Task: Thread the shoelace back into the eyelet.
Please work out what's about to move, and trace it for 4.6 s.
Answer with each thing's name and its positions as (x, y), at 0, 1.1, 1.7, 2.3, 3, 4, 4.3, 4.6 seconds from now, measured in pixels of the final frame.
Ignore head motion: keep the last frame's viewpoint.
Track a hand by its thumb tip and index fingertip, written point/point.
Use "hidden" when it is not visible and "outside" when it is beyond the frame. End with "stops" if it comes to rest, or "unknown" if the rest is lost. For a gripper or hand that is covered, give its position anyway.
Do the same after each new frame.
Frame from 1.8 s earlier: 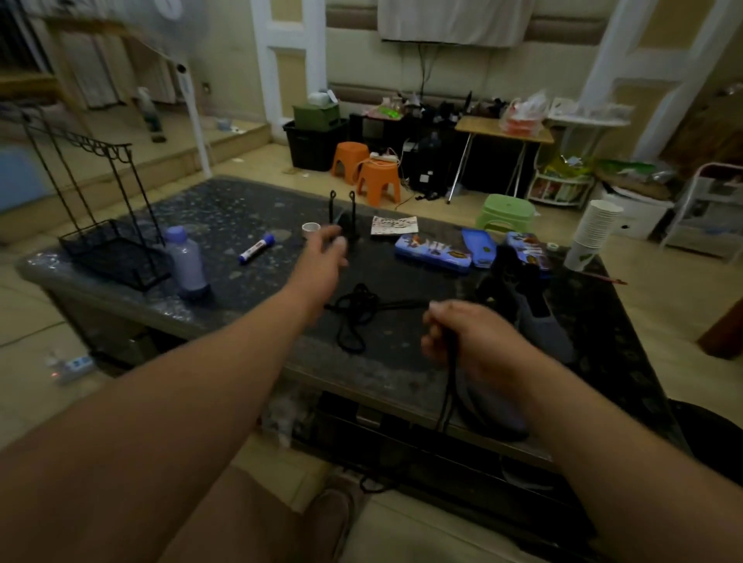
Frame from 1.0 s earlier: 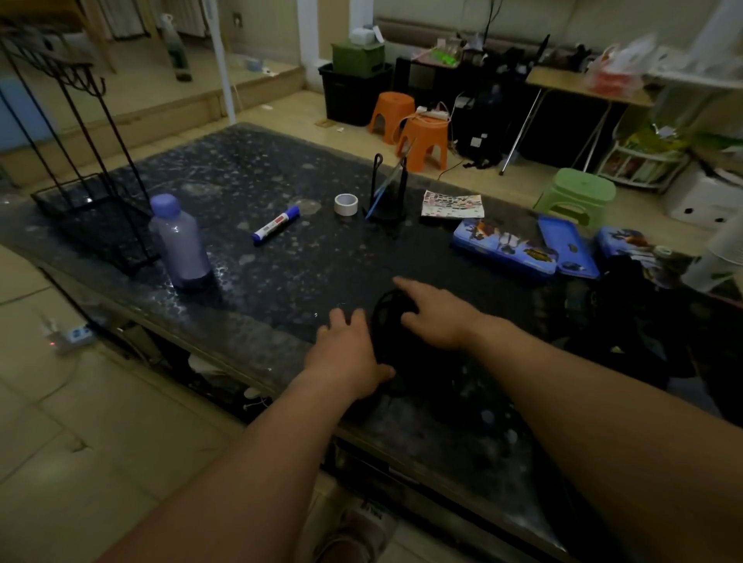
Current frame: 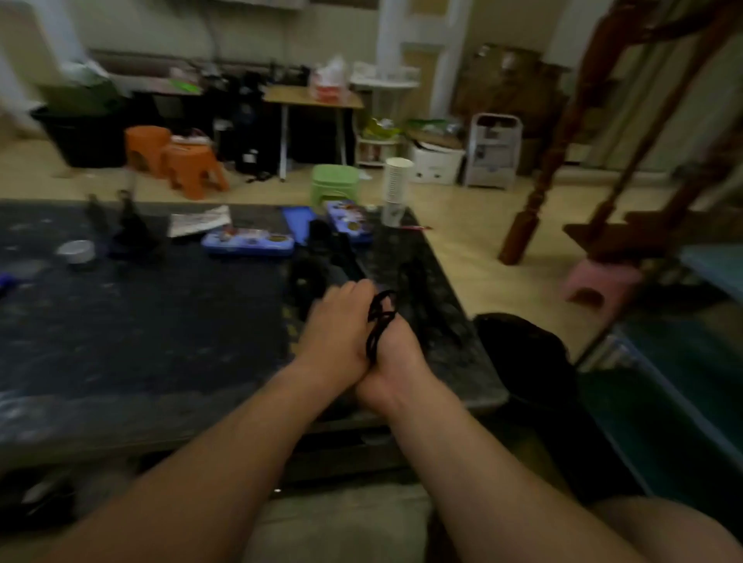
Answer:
black shoelace: (378, 323) (417, 301) (417, 301) (417, 301) (412, 306) (418, 256) (394, 233) (402, 264)
gray sneaker with yellow stripes: (311, 296) (311, 296) (311, 313) (306, 316) (300, 307) (302, 321) stops
left hand: (385, 311)/(380, 316) (415, 279)/(421, 274) (339, 347)/(294, 288) (334, 340)/(288, 293) (354, 314)/(337, 280) (399, 194)/(407, 205) (363, 113)/(383, 121) (306, 201)/(314, 209)
right hand: (377, 296)/(350, 298) (523, 326)/(513, 315) (340, 341)/(326, 339) (360, 305)/(365, 294) (422, 279)/(413, 284) (413, 258)/(416, 245) (381, 258)/(377, 260) (426, 258)/(423, 271)

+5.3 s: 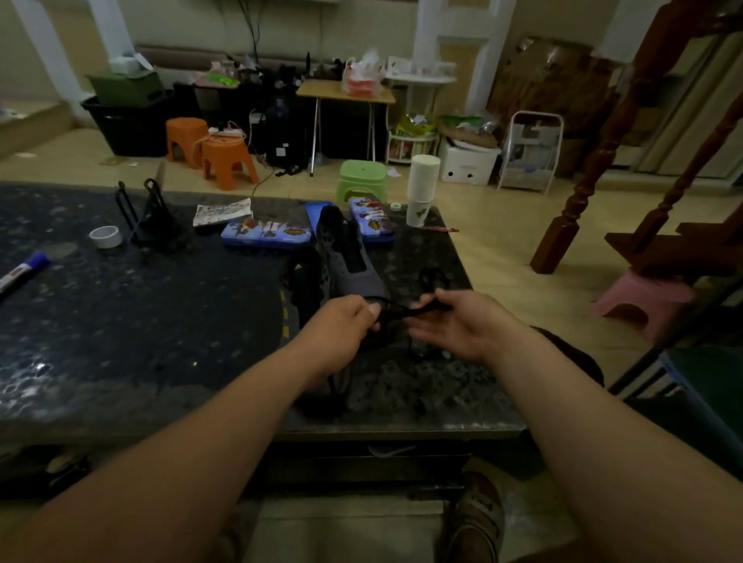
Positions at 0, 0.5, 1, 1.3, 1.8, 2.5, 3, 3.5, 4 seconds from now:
black shoelace: (401, 311) (336, 335) (322, 316) (315, 323) (310, 304) (342, 332) (332, 371) (315, 377) (314, 377)
left hand: (378, 302)/(378, 329) (332, 326)/(330, 324) (286, 298)/(294, 285) (277, 287)/(282, 284) (257, 308)/(256, 307) (294, 290)/(310, 300) (259, 337)/(267, 353) (280, 335)/(283, 347) (284, 331)/(285, 343)
right hand: (436, 288)/(422, 300) (335, 318)/(344, 350) (349, 315)/(343, 327) (342, 322)/(338, 332) (328, 306)/(323, 306) (345, 319)/(337, 325) (332, 303)/(328, 309) (306, 321)/(299, 323) (304, 322)/(295, 323)

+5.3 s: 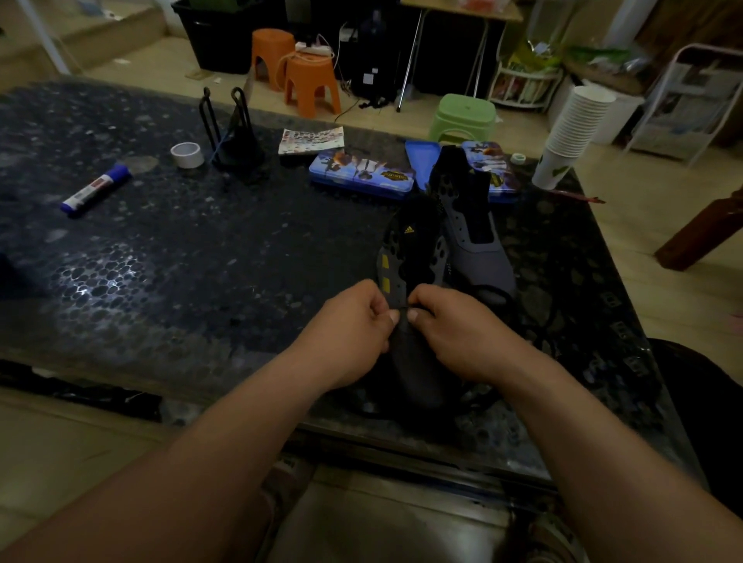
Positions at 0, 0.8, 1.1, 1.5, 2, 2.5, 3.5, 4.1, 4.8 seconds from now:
black shoelace: (447, 389) (412, 360) (453, 363) (462, 305) (437, 329) (456, 315) (457, 318) (439, 297) (476, 282)
gray sneaker with yellow stripes: (413, 300) (418, 296) (419, 300) (424, 305) (420, 301) (424, 306) (423, 304) (419, 316) (427, 306)
left hand: (395, 309)/(387, 321) (407, 338)/(437, 322) (467, 387)/(432, 339) (449, 402)/(420, 333) (428, 345)/(390, 306) (421, 338)/(393, 305) (419, 337)/(389, 295) (427, 289)/(431, 300) (436, 320)/(436, 307)
right hand: (408, 308)/(413, 320) (440, 293)/(433, 306) (442, 288)/(435, 306) (482, 275)/(469, 284) (433, 316)/(452, 325) (485, 303)/(494, 308) (483, 289)/(485, 312) (449, 285)/(450, 302) (529, 242)/(541, 262)

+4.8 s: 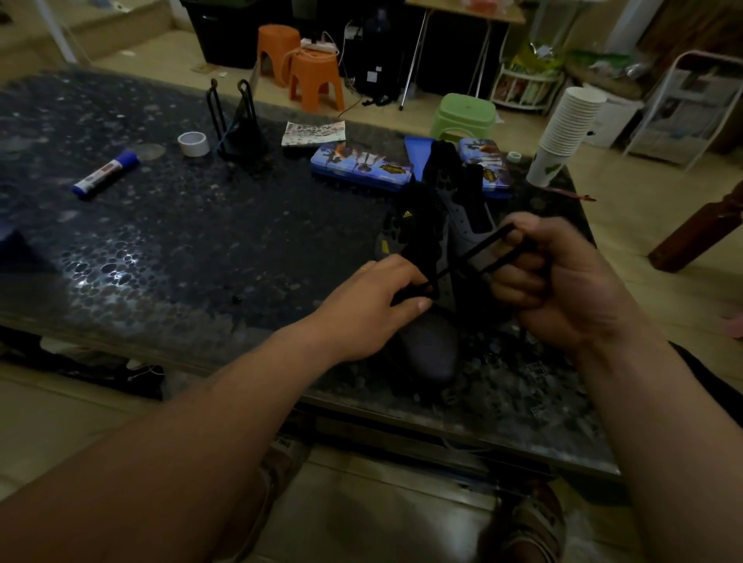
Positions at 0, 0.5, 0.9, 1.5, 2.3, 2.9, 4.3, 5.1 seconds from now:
black shoelace: (462, 262) (427, 288) (457, 308) (455, 319) (451, 307) (451, 312) (398, 274) (447, 306)
left hand: (426, 300)/(426, 288) (343, 240)/(339, 236) (453, 311)/(435, 292) (444, 319)/(441, 312) (433, 309)/(452, 306) (442, 297)/(437, 310) (382, 216)/(380, 225) (430, 297)/(428, 285)
right hand: (509, 225)/(519, 241) (524, 252)/(518, 248) (471, 279)/(467, 288) (469, 307)/(469, 319) (461, 300)/(462, 315) (443, 312)/(460, 316) (435, 322)/(466, 326) (450, 317)/(469, 319)

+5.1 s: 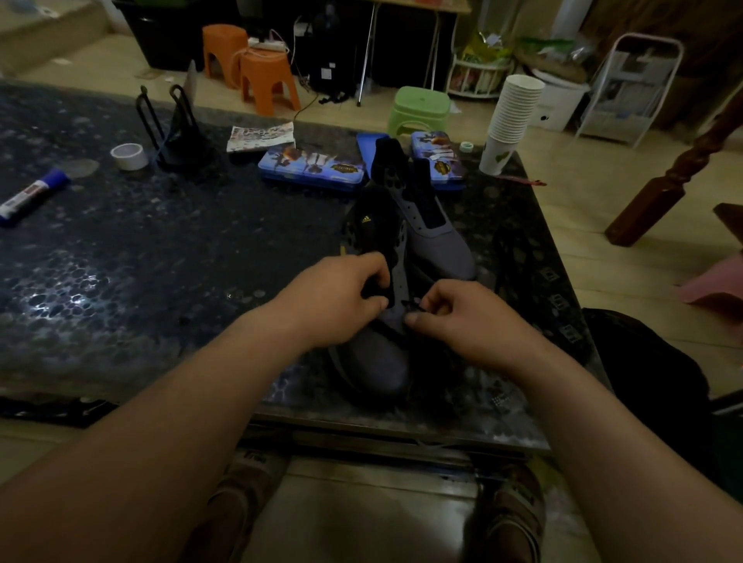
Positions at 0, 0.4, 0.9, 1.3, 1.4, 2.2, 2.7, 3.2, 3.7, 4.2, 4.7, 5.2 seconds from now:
black shoelace: (401, 305) (390, 308) (386, 260) (384, 312) (383, 309) (412, 307) (423, 288) (404, 306) (405, 281) (375, 287) (396, 255) (368, 243)
gray sneaker with yellow stripes: (376, 290) (375, 291) (373, 298) (373, 298) (373, 298) (373, 298) (376, 296) (379, 298) (368, 307) stops
left hand: (382, 298)/(379, 286) (374, 269)/(364, 270) (375, 241)/(376, 225) (347, 303)/(334, 306) (347, 285)/(332, 297) (379, 256)/(341, 244) (393, 334)/(349, 277) (396, 277)/(388, 272) (360, 253)/(365, 261) (346, 232)/(354, 247) (351, 223)/(357, 237) (352, 239)/(354, 246)
right hand: (404, 316)/(423, 316) (385, 320)/(422, 323) (381, 239)/(382, 246) (499, 203)/(497, 231) (494, 211)/(494, 237) (423, 238)/(410, 258) (458, 186)/(441, 195) (404, 299)/(417, 309) (460, 231)/(456, 217) (419, 290)/(441, 293) (464, 185)/(450, 193) (405, 247)/(417, 264)

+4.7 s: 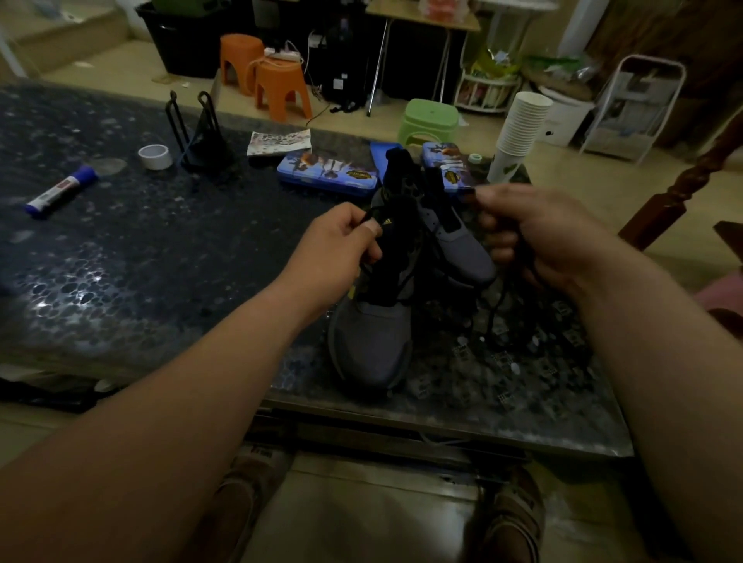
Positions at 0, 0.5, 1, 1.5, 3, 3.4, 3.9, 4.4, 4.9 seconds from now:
black shoelace: (412, 255) (386, 243) (380, 261) (413, 179) (397, 174) (381, 274) (385, 141) (402, 109) (357, 240)
gray sneaker with yellow stripes: (381, 293) (381, 293) (364, 296) (377, 294) (377, 284) (379, 285) (379, 287) (380, 284) (382, 290)
left hand: (371, 224)/(375, 237) (371, 239)/(372, 246) (369, 231)/(374, 253) (393, 115)/(408, 138) (411, 22)/(422, 52) (399, 192)/(398, 218) outside outside (410, 326)/(351, 276)
right hand: (478, 192)/(465, 199) (421, 248)/(431, 264) (390, 267)/(410, 289) (452, 133)/(434, 137) (394, 262)/(381, 266) (399, 244)/(399, 246) (369, 233)/(386, 256) (379, 243)/(402, 266) (384, 231)/(401, 253)

